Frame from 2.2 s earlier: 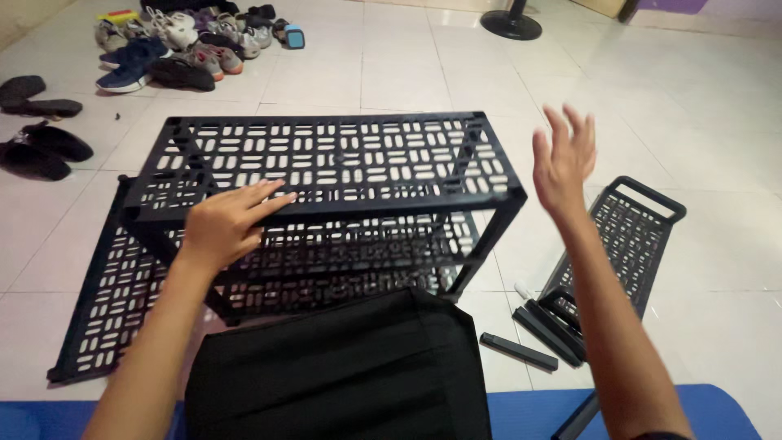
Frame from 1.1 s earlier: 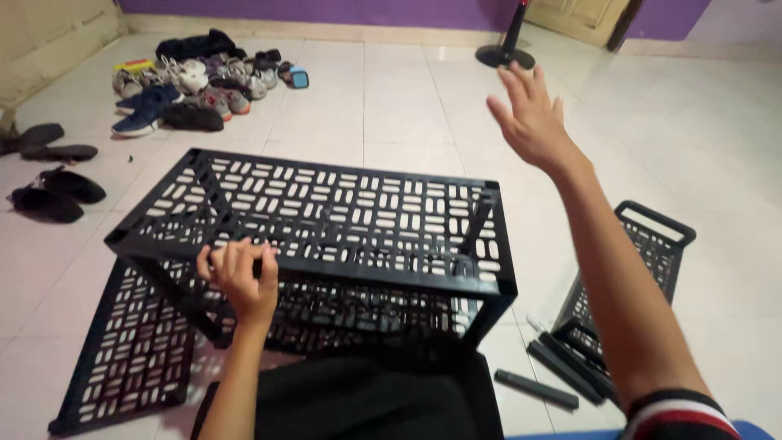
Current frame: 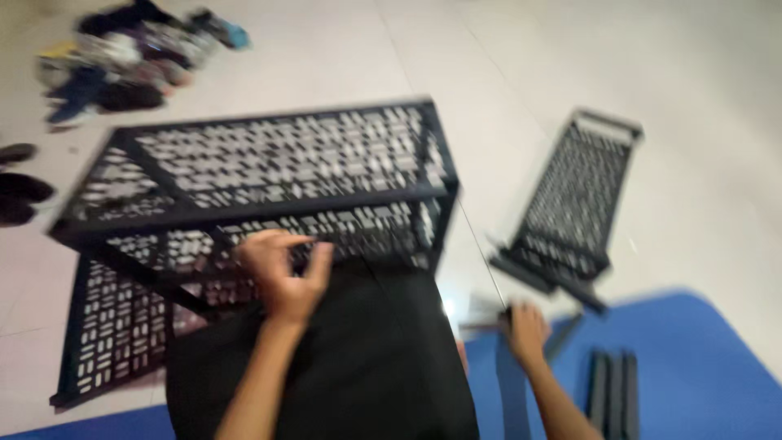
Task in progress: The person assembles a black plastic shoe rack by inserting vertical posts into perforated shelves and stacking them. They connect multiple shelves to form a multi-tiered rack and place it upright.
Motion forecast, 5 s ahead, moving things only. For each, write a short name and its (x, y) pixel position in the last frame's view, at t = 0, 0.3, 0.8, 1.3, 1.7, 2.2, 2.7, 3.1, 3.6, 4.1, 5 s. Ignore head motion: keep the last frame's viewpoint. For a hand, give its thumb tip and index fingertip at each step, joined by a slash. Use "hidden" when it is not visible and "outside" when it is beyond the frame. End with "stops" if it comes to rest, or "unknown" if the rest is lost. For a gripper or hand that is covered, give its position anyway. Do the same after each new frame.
black plastic post: (629, 394) (629, 394) (665, 432) (638, 434) (444, 363) (314, 340) (331, 337) (343, 330) (415, 293) (518, 177) (501, 175)
black plastic post: (615, 397) (615, 397) (645, 422) (615, 430) (428, 356) (293, 334) (313, 342) (326, 377) (344, 355) (373, 361) (367, 372)
black plastic post: (598, 391) (598, 391) (598, 391) (591, 425) (431, 346) (319, 324) (334, 342) (343, 364) (380, 343) (378, 352) (371, 355)
black plastic post: (495, 324) (521, 347) outside (569, 415) (420, 366) (305, 352) (319, 359) (321, 381) (336, 370) (354, 378) (358, 400)
left hand: (327, 245)/(306, 245) (554, 361)/(553, 356) outside (593, 417)/(588, 408) (472, 368)/(433, 307) (365, 334)/(328, 307) (346, 327)/(340, 315) (358, 347)/(341, 323) (371, 371)/(389, 327) (410, 392)/(397, 329) (417, 395)/(408, 349)
right hand: (501, 322)/(513, 302) (524, 374)/(528, 354) outside/(641, 431) outside/(609, 417) (434, 417)/(470, 320) (354, 389)/(358, 334) (365, 378)/(361, 332) (373, 358)/(371, 325) (450, 323)/(438, 304) (520, 199)/(514, 178) (533, 145)/(513, 147)

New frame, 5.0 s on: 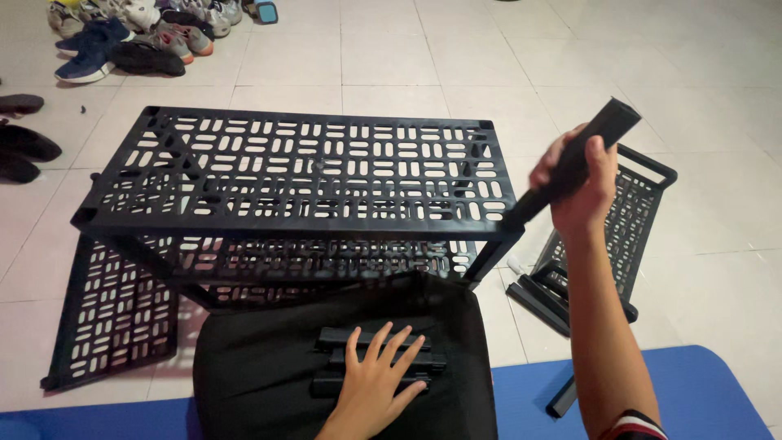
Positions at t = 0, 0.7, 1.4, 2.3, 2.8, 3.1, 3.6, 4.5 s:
black plastic post: (572, 165) (553, 180) (530, 202) (566, 163) (566, 163) hidden hidden hidden
black plastic post: (389, 361) (386, 359) hidden (416, 329) (384, 285) (203, 243) (151, 210) (104, 241)
black plastic post: (374, 339) (365, 334) hidden (406, 302) (406, 302) (406, 302) (389, 321) (388, 328)
black plastic post: (367, 386) (365, 388) hidden (418, 347) (399, 423) (399, 423) hidden hidden
left hand: (425, 387)/(420, 339) (436, 335)/(432, 317) (701, 172)/(619, 163) (427, 337)/(419, 320) (374, 312)/(369, 287) (183, 272)/(173, 237) (132, 224)/(113, 178) (35, 294)/(83, 227)
right hand: (599, 138)/(572, 138) (563, 179)/(535, 168) (523, 188)/(507, 188) (480, 285)/(480, 276) (498, 197)/(493, 206) (527, 205)/(528, 201) (403, 340)/(397, 317) (405, 347)/(402, 324)

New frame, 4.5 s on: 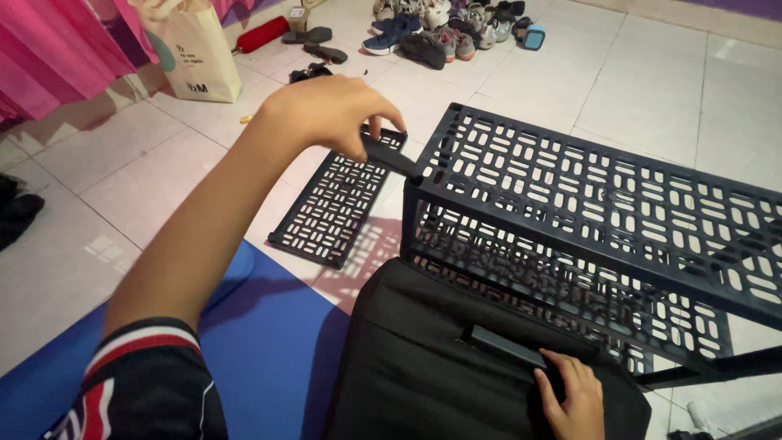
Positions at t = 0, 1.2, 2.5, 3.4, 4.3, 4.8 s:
black plastic post: (376, 152) (428, 153) (447, 233) (426, 292) stops
black plastic post: (516, 351) (565, 141) (574, 107) (501, 110) (483, 143) (645, 139)
left hand: (357, 157)/(396, 130) (466, 138)/(455, 152) (482, 202)/(463, 221) (457, 27)/(470, 59) (529, 64)/(516, 94) (553, 39)/(551, 52)
right hand: (538, 372)/(545, 350) (546, 157)/(582, 116) (566, 75)/(570, 97) (477, 111)/(478, 121) (459, 112)/(461, 119) (614, 286)/(653, 241)

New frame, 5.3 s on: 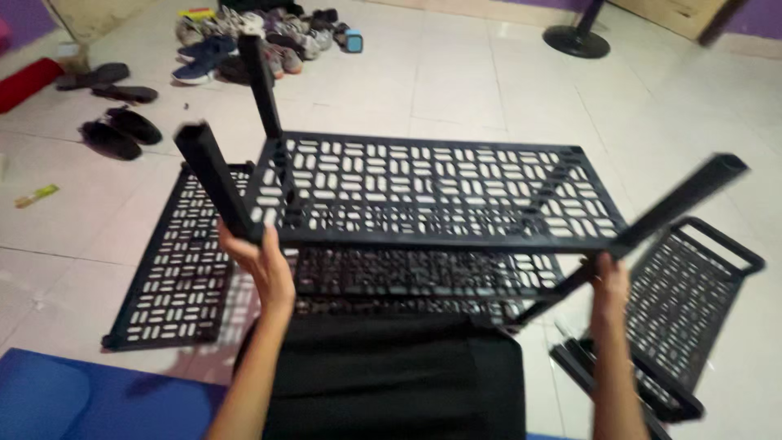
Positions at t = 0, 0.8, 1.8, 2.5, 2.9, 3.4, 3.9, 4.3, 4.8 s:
black multi-tier shoe rack: (422, 220) (358, 172) (371, 196) (342, 214) (342, 214) (342, 214) (342, 214) (361, 197) (407, 178)
black plastic post: (678, 205) (414, 157) (322, 183) (483, 111) stops
black plastic post: hidden outside (522, 197) (469, 208) (451, 223) (463, 235) (486, 201) stops
left hand: (277, 232)/(227, 221) (442, 181)/(425, 188) (350, 218)/(335, 229) (361, 251)/(342, 246) (561, 141)/(523, 157) (556, 171)/(515, 185) (318, 283)/(281, 261) (390, 334)/(353, 287) (237, 334)/(228, 326)
right hand: (607, 260)/(601, 255) outside (535, 159)/(538, 179) (452, 184)/(468, 202) (431, 210)/(428, 218) (433, 221)/(432, 232) (449, 265)/(448, 269) (461, 251)/(461, 257) (445, 265)/(495, 240)

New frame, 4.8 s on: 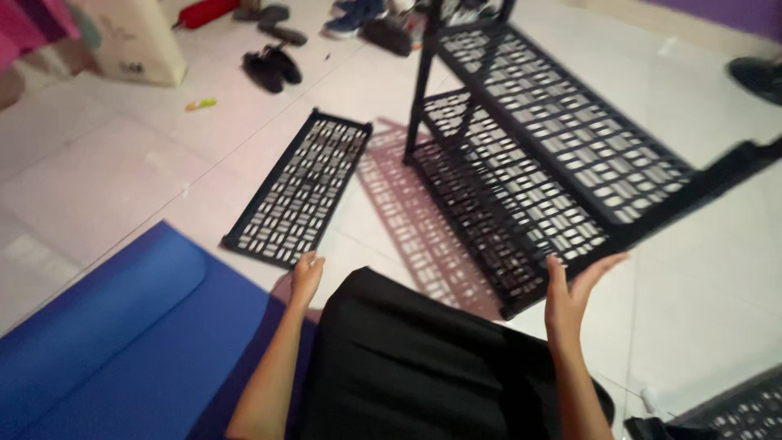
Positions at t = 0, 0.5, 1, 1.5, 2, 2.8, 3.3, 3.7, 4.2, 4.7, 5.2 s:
black multi-tier shoe rack: (550, 165) (530, 139) stops
black perforated shelf panel: (302, 189) (302, 189) (312, 205) (316, 165) (322, 215) (487, 327) (477, 324) (480, 315) (513, 346) (515, 355) (501, 352)
bunch of black plastic posts: (648, 429) (648, 429) (648, 429) (648, 429) (648, 429) (648, 429) (648, 429) (648, 429) (648, 429) (648, 429) outside
left hand: (325, 261)/(318, 252) (308, 289)/(295, 266) (335, 295)/(324, 280) (314, 216)/(305, 187) (204, 225)/(198, 207) (338, 249)/(342, 255) (351, 228)/(349, 215) (559, 345)/(574, 301) outside/(650, 432) outside outside
right hand: (556, 265)/(621, 259) (526, 280)/(547, 252) (468, 315)/(477, 296) (458, 301)/(467, 282) (480, 278)/(473, 269) (589, 412)/(597, 399) (570, 426)/(562, 428) outside outside outside outside

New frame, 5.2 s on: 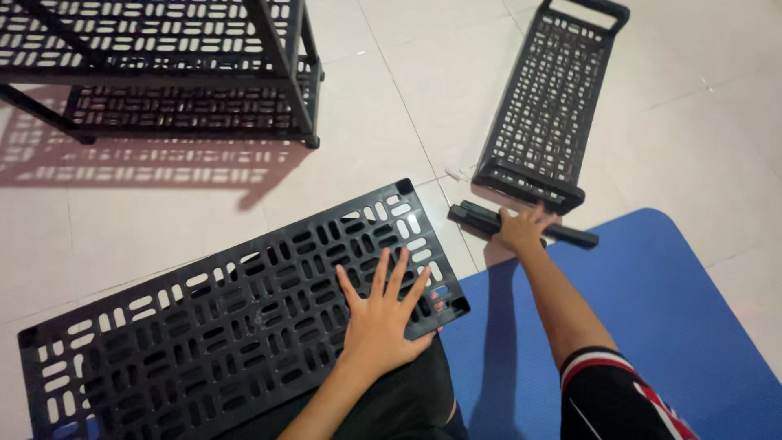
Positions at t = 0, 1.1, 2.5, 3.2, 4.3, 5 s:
black perforated shelf panel: (244, 324) (219, 319) (190, 286) (230, 284) (223, 269) (229, 269)
black plastic post: (495, 218) (223, 295) (304, 242) (374, 220) (422, 232) (392, 217)
bunch of black plastic posts: (513, 226) (289, 231) (211, 263) (257, 254) stops
left hand: (435, 333)/(429, 268) (291, 248)/(314, 211) (237, 288)/(232, 240) (208, 208)/(217, 210) (418, 260)/(421, 203) (421, 255)/(428, 200)
right hand: (496, 235)/(504, 208) (325, 284)/(326, 225) (403, 207)/(401, 177) (443, 199)/(447, 183) (497, 257)/(500, 239) (475, 221)/(474, 208)

